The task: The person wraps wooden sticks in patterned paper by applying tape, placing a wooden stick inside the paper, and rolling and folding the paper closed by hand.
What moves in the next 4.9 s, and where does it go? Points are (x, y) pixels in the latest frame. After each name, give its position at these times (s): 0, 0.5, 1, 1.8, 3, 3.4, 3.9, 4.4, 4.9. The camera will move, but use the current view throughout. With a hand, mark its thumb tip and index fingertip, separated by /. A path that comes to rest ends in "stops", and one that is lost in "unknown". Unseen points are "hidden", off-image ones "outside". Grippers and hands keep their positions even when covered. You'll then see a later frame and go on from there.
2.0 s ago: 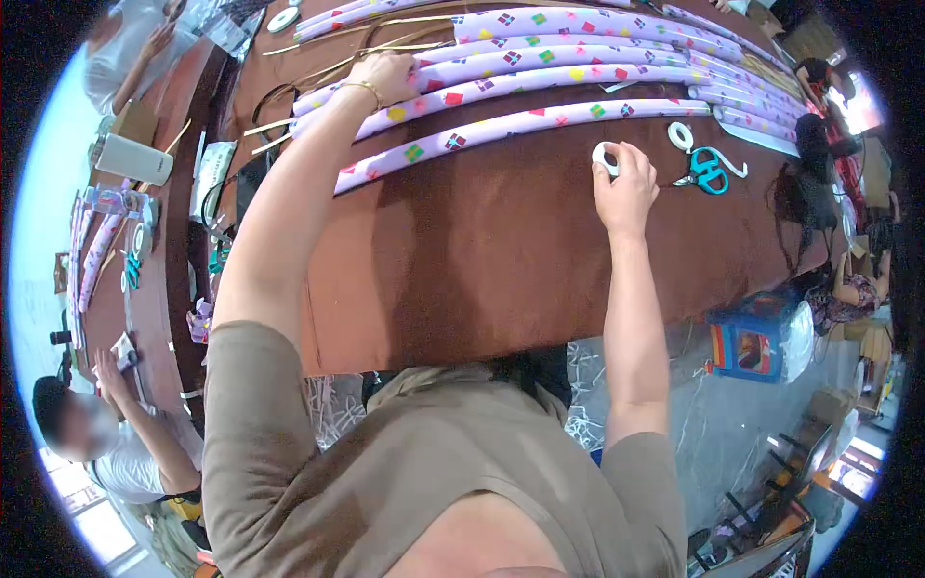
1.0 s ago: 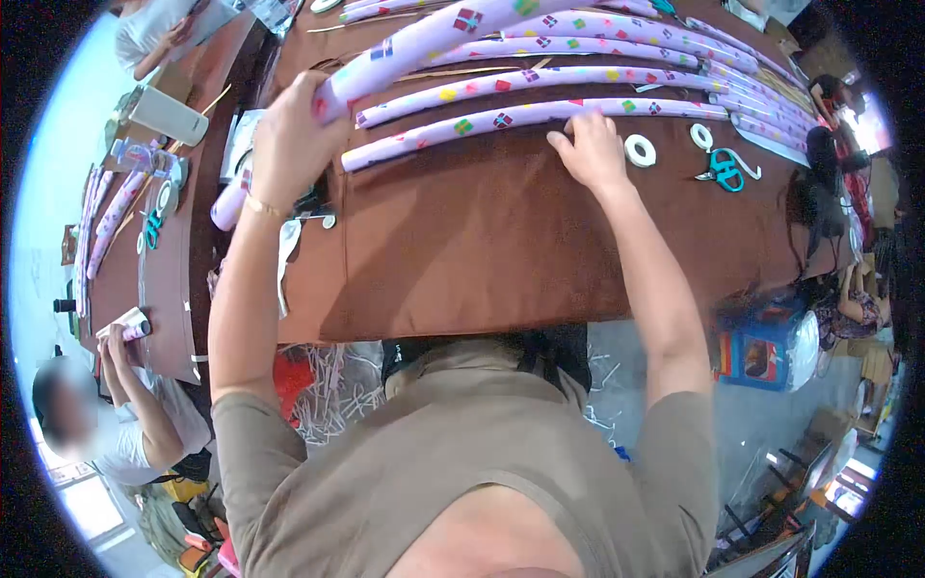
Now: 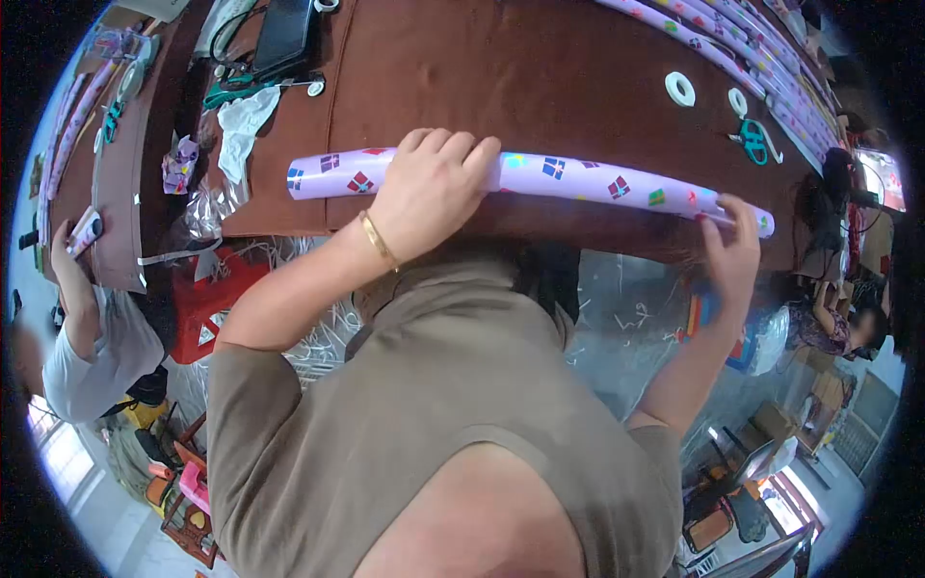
purple patterned wrapping paper sheet: (538, 173) (561, 167) (809, 131) (599, 186) (542, 159) stops
white tape roll: (679, 90) (679, 90) (679, 90) (679, 90) (585, 73) (554, 88) (571, 92) (555, 127) (553, 132)
left hand: (478, 182)/(487, 152) (481, 180)/(481, 137) (643, 155)/(609, 119) (489, 167)/(515, 130) (541, 126)/(524, 82) (527, 102)/(526, 79) (531, 111)/(532, 85) (525, 111)/(530, 98) (510, 128)/(507, 110)
right hand: (713, 219)/(720, 200) (700, 184)/(705, 163) (859, 216)/(862, 169) (669, 253)/(640, 196) (612, 69)/(583, 41) (580, 98)/(563, 70) (598, 100)/(572, 86) (561, 152)/(545, 131) (552, 164)/(553, 139)

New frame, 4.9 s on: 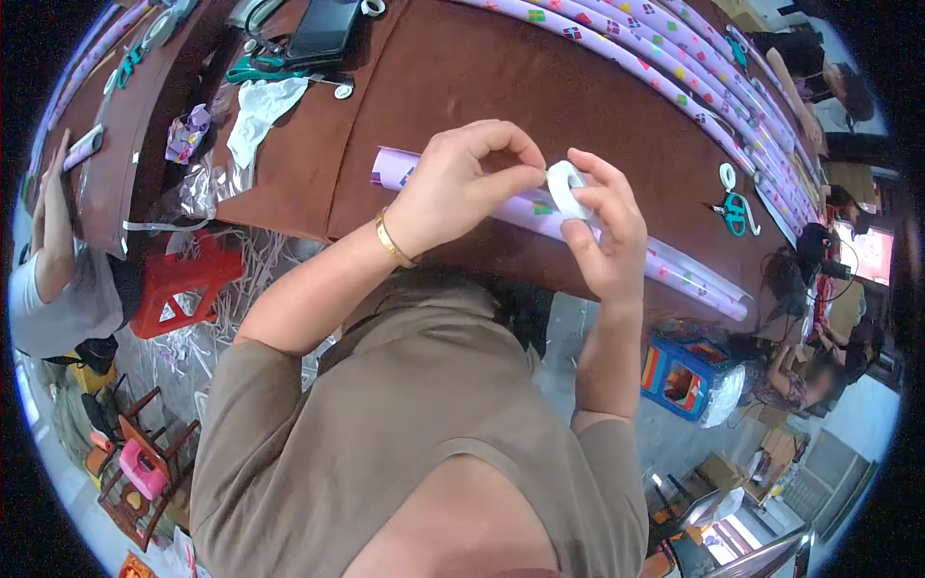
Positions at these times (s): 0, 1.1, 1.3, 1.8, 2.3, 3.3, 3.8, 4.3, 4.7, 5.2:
purple patterned wrapping paper sheet: (554, 223) (494, 199) (476, 192) (481, 179) (454, 189) (454, 182) (465, 182) (497, 171) stops
white tape roll: (569, 191) (366, 117) (323, 117) (391, 98) (390, 123) (426, 126) (442, 126) (518, 150) (514, 153) (509, 152)
left hand: (535, 181)/(533, 163) (432, 210)/(413, 160) (430, 212)/(412, 164) (434, 208)/(412, 159) (431, 204)/(411, 148) (429, 206)/(407, 154) (429, 207)/(410, 155) (435, 204)/(416, 158) (436, 204)/(419, 159) (445, 210)/(421, 151)
right hand: (563, 220)/(568, 198) (403, 117)/(400, 120) (356, 113)/(368, 109) (419, 99)/(434, 106) (408, 128)/(421, 122) (431, 133)/(445, 127) (445, 130)/(463, 128) (507, 155)/(533, 155) (503, 156)/(526, 157) (498, 156)/(521, 157)

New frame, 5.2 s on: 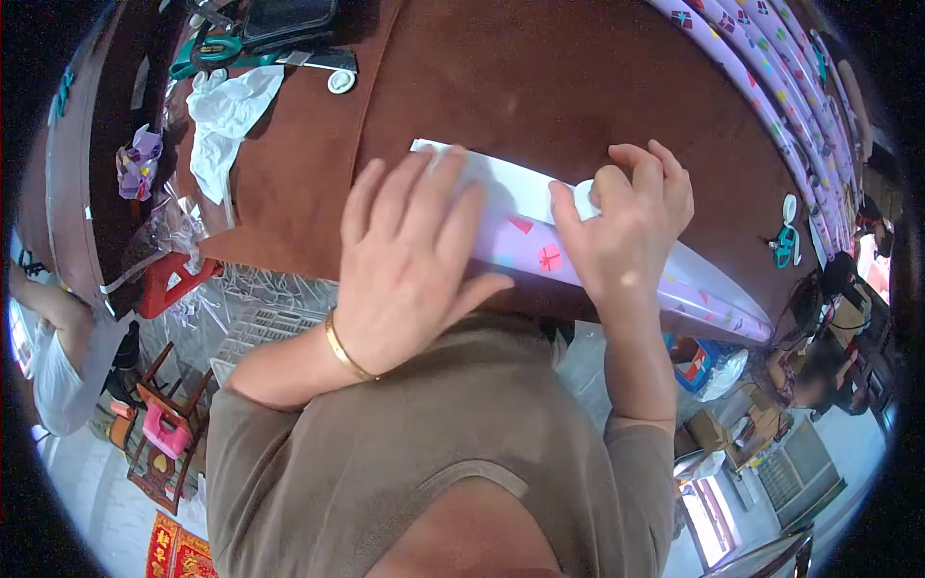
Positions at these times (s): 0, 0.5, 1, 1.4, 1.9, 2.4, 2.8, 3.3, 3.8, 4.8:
purple patterned wrapping paper sheet: (575, 257) (621, 263) (634, 266) (634, 267) (583, 288) (590, 290) (589, 286) (599, 284) (558, 275) (561, 286)
white tape roll: (591, 201) (648, 229) (686, 246) (680, 241) (639, 250) (664, 258) (706, 283) (700, 270) (694, 271) (731, 301)
left hand: (499, 277)/(471, 194) (534, 281)/(543, 205) (535, 274)/(543, 201) (530, 270)/(543, 205) (465, 300)/(475, 248) (560, 323)/(596, 260) (561, 321)/(593, 258) (572, 327)/(605, 262) (605, 318)/(637, 278) (619, 337)/(650, 279)
right hand: (570, 188)/(601, 201) (625, 228)/(658, 232) (667, 237)/(692, 256) (659, 229)/(685, 248) (618, 239)/(649, 259) (645, 259)/(673, 269) (690, 275)/(710, 291) (681, 258)/(705, 280) (673, 258)/(698, 282) (719, 291)/(737, 305)

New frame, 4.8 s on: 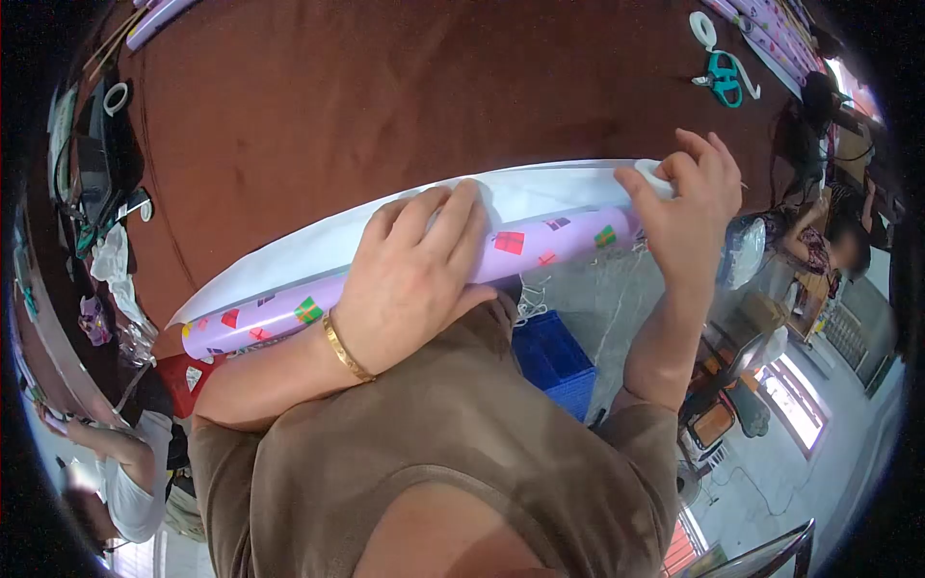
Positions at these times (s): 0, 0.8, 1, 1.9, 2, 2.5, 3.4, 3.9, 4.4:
purple patterned wrapping paper sheet: (354, 275) (346, 274) (339, 268) (251, 249) (259, 248) (288, 250) (282, 258) (287, 251) (298, 249)
white tape roll: (655, 178) (659, 162) (670, 160) (549, 145) (545, 146) (660, 176) (641, 158) (639, 164) (693, 180)
left hand: (480, 293)/(479, 210) (446, 285)/(440, 259) (449, 277)/(433, 268) (380, 314)/(359, 240) (441, 296)/(432, 216) (476, 267)/(455, 179) (514, 273)/(502, 181) (598, 258)/(594, 179) (598, 254)/(603, 169)
right hand: (630, 172)/(666, 180) (624, 155)/(659, 162) (635, 154)/(672, 160) (500, 147)/(554, 153) (497, 148)/(550, 155) (628, 177)/(665, 182) (608, 152)/(647, 163) (625, 165)/(663, 171) (681, 169)/(709, 181)

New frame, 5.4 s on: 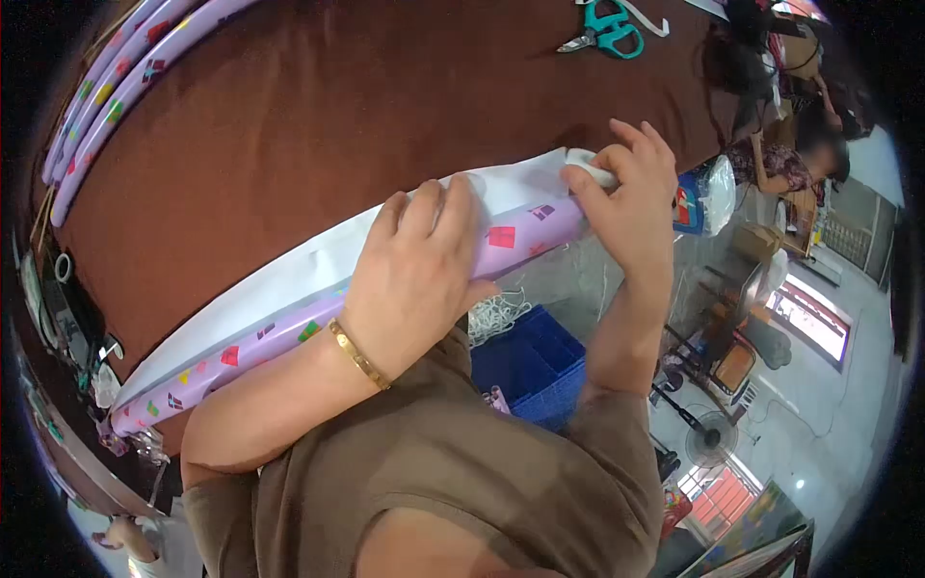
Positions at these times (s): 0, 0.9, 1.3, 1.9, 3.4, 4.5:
purple patterned wrapping paper sheet: (246, 340) (243, 338) (243, 338) (223, 333) (223, 333) (382, 234)
white tape roll: (590, 168) (603, 144) (606, 132) (596, 124) (588, 109) (610, 73)
teal-handled scissors: (606, 32) (606, 32) (598, 28) (655, 95) (593, 222) (641, 107)
left hand: (480, 288)/(469, 200) (483, 287)/(468, 203) (497, 281)/(488, 207) (597, 168)/(593, 129) (610, 140)/(591, 130) unknown
right hand: (569, 176)/(597, 167) (584, 138)/(617, 135) (624, 48)/(619, 18) (663, 119)/(673, 111) (583, 260)/(611, 241) (460, 288)/(435, 267)

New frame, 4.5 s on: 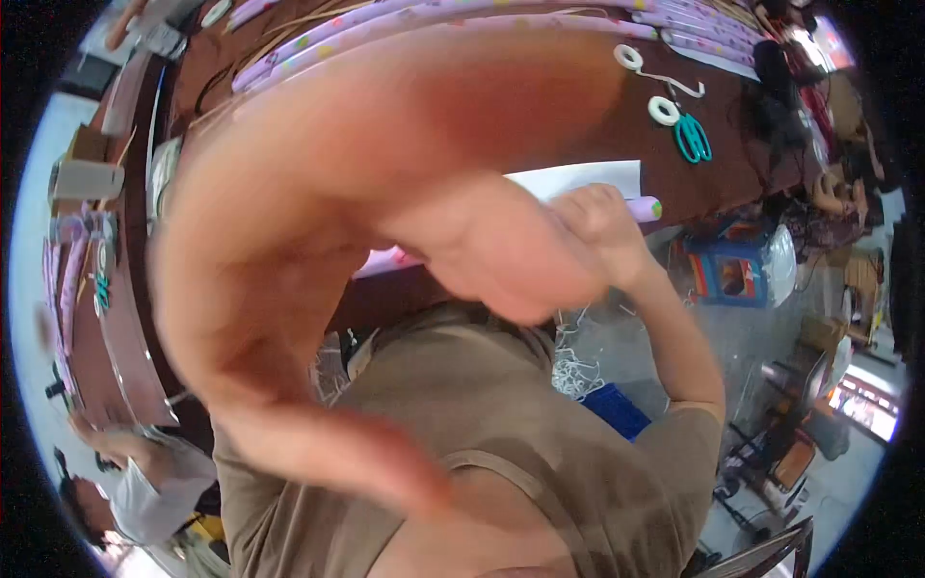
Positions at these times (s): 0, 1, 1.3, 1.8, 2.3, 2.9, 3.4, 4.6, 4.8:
purple patterned wrapping paper sheet: (520, 188) (400, 229) (394, 233) (401, 253) (412, 247) (417, 240) (404, 250) stops
left hand: (412, 494)/(547, 138) (232, 570)/(289, 556) (273, 498)/(277, 427) (310, 315)/(288, 293) (328, 260)/(322, 244) (283, 272)/(283, 266) (257, 287)/(255, 279) (259, 285)/(261, 279) (242, 280)/(250, 271)
right hand: (567, 238)/(554, 209) (633, 209)/(612, 165) (604, 216)/(579, 170) (544, 223)/(523, 203) (390, 236)/(379, 216) (386, 224)/(391, 216) (285, 275)/(274, 272) (246, 275)/(243, 273) (246, 253)/(244, 253)

